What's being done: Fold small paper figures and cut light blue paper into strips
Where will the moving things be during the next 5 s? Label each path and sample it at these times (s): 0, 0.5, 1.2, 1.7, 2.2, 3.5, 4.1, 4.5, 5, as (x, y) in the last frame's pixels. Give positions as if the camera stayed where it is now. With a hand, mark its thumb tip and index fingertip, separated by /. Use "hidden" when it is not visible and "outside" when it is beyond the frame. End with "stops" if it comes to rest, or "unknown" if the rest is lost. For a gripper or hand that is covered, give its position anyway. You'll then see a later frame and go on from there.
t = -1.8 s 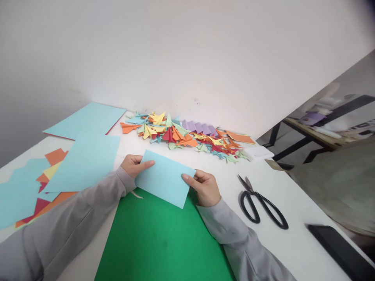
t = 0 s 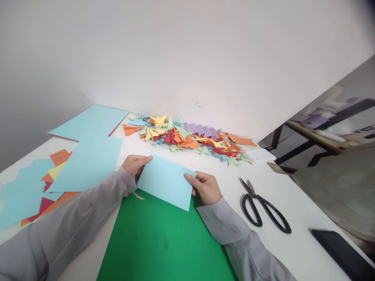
light blue paper piece: (166, 181) (170, 203) (163, 213) (162, 212) (161, 207) (161, 232) (183, 184) (186, 173) (168, 160)
left hand: (155, 157)/(153, 164) (161, 176)/(159, 176) (165, 180)/(162, 183) (164, 179)/(159, 184) (165, 176)/(152, 179) (168, 192)/(155, 195) (157, 171)/(154, 179) (171, 192)/(177, 195) (169, 169)/(168, 168)
right hand: (184, 174)/(191, 186) (190, 173)/(184, 180) (178, 179)/(179, 182) (177, 180)/(179, 181) (179, 178)/(180, 180) (170, 185)/(170, 187) (205, 162)/(209, 174) (214, 159)/(212, 170) (195, 167)/(195, 179)

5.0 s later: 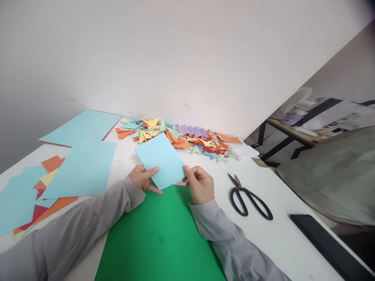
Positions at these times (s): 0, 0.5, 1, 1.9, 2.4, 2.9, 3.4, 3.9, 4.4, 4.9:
light blue paper piece: (161, 161) (159, 161) (157, 160) (151, 154) (144, 153) (146, 154) stops
black-handled scissors: (247, 197) (247, 197) (233, 192) (193, 175) (185, 185) (183, 185) (183, 183) (181, 183) stops
left hand: (162, 169)/(162, 168) (157, 165)/(158, 167) (159, 167)/(156, 166) (152, 155)/(150, 153) (144, 150)/(143, 149) (147, 152)/(145, 150) (148, 155)/(149, 148) (149, 157)/(150, 150) (149, 156)/(152, 152) (151, 158)/(149, 151)
right hand: (186, 166)/(187, 177) (218, 176)/(219, 179) (227, 187)/(231, 185) (198, 163)/(179, 162) (191, 169)/(167, 176) (187, 168)/(164, 169) (189, 166)/(171, 161) (186, 169)/(170, 161) stops

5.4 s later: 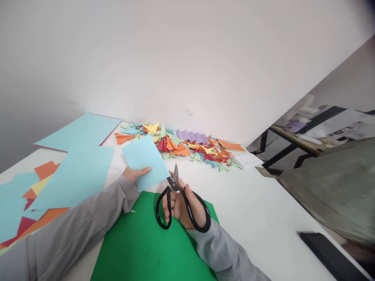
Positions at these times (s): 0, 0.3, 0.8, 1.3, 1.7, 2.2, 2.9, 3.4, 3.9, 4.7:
left hand: (152, 167)/(148, 157) (154, 167)/(151, 159) (153, 166)/(151, 159) (152, 165)/(149, 156) (154, 168)/(152, 160) (154, 166)/(152, 160) (151, 165)/(151, 157) (151, 164)/(149, 161) (153, 166)/(149, 162) (154, 169)/(152, 163)
right hand: (185, 182)/(169, 171) (187, 180)/(166, 173) (194, 178)/(166, 173) (195, 177)/(167, 171) (190, 180)/(164, 174) (195, 178)/(169, 170) (191, 179)/(169, 170) (189, 179)/(168, 171) (192, 177)/(167, 171) (192, 175)/(166, 177)

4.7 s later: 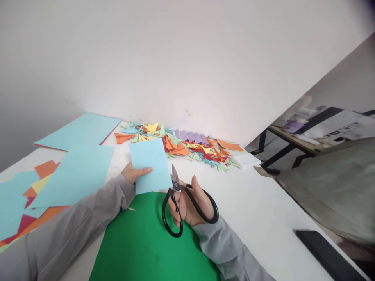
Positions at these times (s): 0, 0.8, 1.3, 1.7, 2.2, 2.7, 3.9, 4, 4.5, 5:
light blue paper piece: (150, 165) (148, 164) (151, 169) (151, 168) (152, 172) (150, 173) (148, 175) (149, 177) stops
right hand: (190, 174)/(165, 176) (195, 173)/(167, 171) (192, 174)/(164, 176) (194, 173)/(166, 172) (193, 174)/(165, 174) (195, 175)/(166, 178) (191, 179)/(165, 189) (191, 178)/(164, 186) (195, 174)/(165, 177) (195, 173)/(165, 174)

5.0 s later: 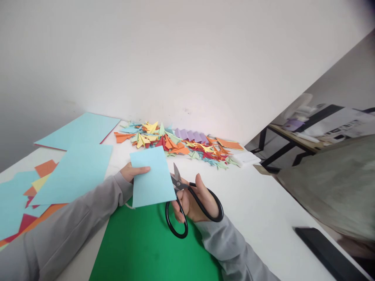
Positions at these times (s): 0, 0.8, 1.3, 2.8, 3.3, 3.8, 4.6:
light blue paper piece: (151, 176) (154, 180) (154, 186) (156, 190) (157, 198) (157, 203) (157, 204)
left hand: (152, 168)/(153, 162) (154, 168)/(155, 164) (155, 171)/(157, 167) (153, 170)/(156, 168) (156, 175)/(160, 171) (157, 179)/(162, 174) (157, 173)/(155, 179)

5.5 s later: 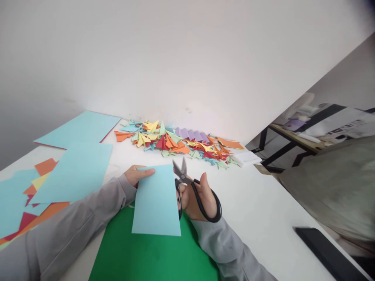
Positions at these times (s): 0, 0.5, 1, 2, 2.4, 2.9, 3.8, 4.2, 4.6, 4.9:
light blue paper piece: (156, 199) (154, 196) (158, 194) (154, 189) (161, 177) (168, 178) (168, 182) (169, 183) (164, 170) (157, 167)
light blue paper piece: hidden hidden hidden hidden (150, 189) (115, 168) (100, 164) stops
black-handled scissors: (193, 190) (200, 184) (202, 180) (230, 197) stops
left hand: (157, 169)/(155, 173) (155, 169)/(154, 170) (155, 177)/(155, 169) (154, 176)/(152, 169) (145, 174)/(143, 160) (106, 156)/(114, 146) (152, 182)/(159, 160) (150, 184)/(153, 154) (160, 186)/(161, 179) (154, 177)/(156, 171)
right hand: (204, 169)/(175, 167) (208, 166)/(190, 163) (194, 177)/(204, 169) (173, 176)/(173, 175) (177, 170)/(181, 178) (180, 169)/(184, 178) (181, 170)/(182, 177) (180, 170)/(181, 177) (180, 171)/(177, 173) (173, 180)/(177, 165)

